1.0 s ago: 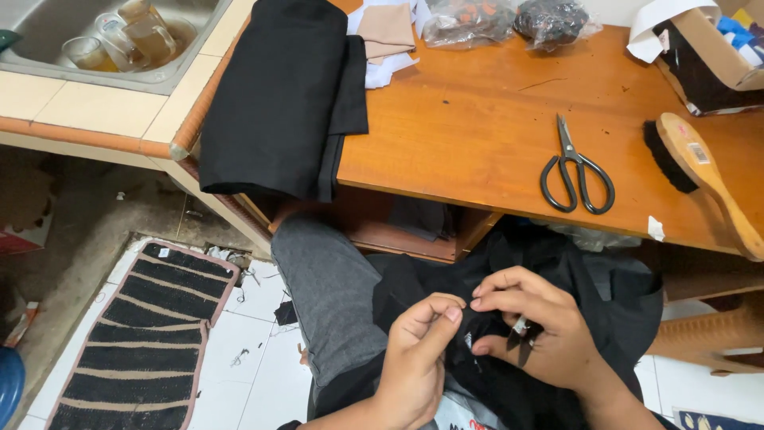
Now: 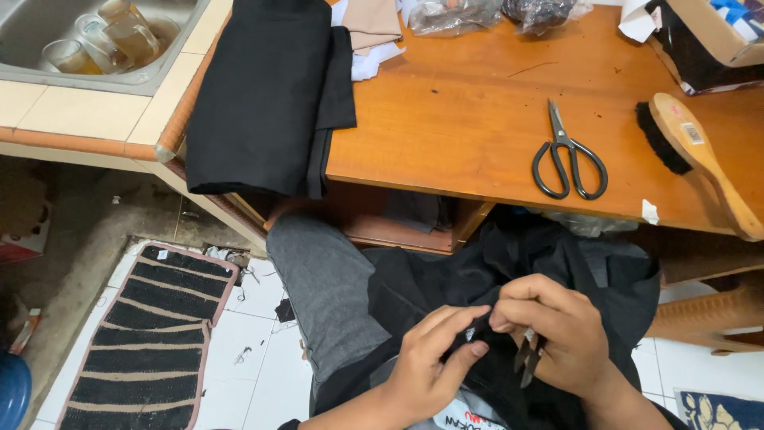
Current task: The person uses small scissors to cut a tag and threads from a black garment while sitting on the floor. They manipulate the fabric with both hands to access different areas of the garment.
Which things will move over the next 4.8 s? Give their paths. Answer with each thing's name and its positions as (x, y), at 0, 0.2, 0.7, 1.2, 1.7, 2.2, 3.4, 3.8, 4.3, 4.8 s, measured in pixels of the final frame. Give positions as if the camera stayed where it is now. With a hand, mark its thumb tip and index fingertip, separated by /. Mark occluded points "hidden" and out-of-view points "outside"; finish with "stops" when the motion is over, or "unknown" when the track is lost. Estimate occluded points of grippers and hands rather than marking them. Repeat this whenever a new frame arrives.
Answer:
small metal thread snips: (528, 354) (568, 311) (574, 284) (507, 339) (520, 300) (505, 319) (494, 320) stops
left hand: (482, 340)/(487, 308) (474, 335)/(487, 324) (483, 337)/(482, 331) (479, 334)/(476, 315) (481, 332)/(482, 328) stops
right hand: (503, 309)/(494, 320) (533, 294)/(530, 306) (539, 260)/(530, 271) (496, 317)/(480, 326) (497, 299)/(491, 286) (516, 291)/(544, 327) (501, 286)/(534, 326) stops

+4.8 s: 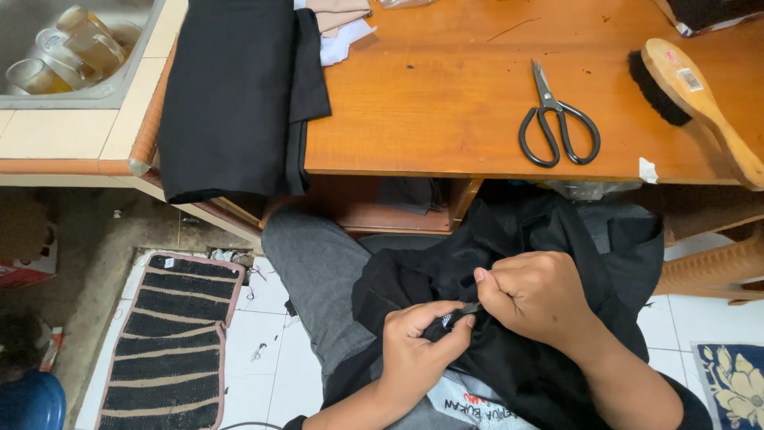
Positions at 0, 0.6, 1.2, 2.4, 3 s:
small metal thread snips: (477, 306) (476, 307) (474, 307) (476, 307) (488, 293)

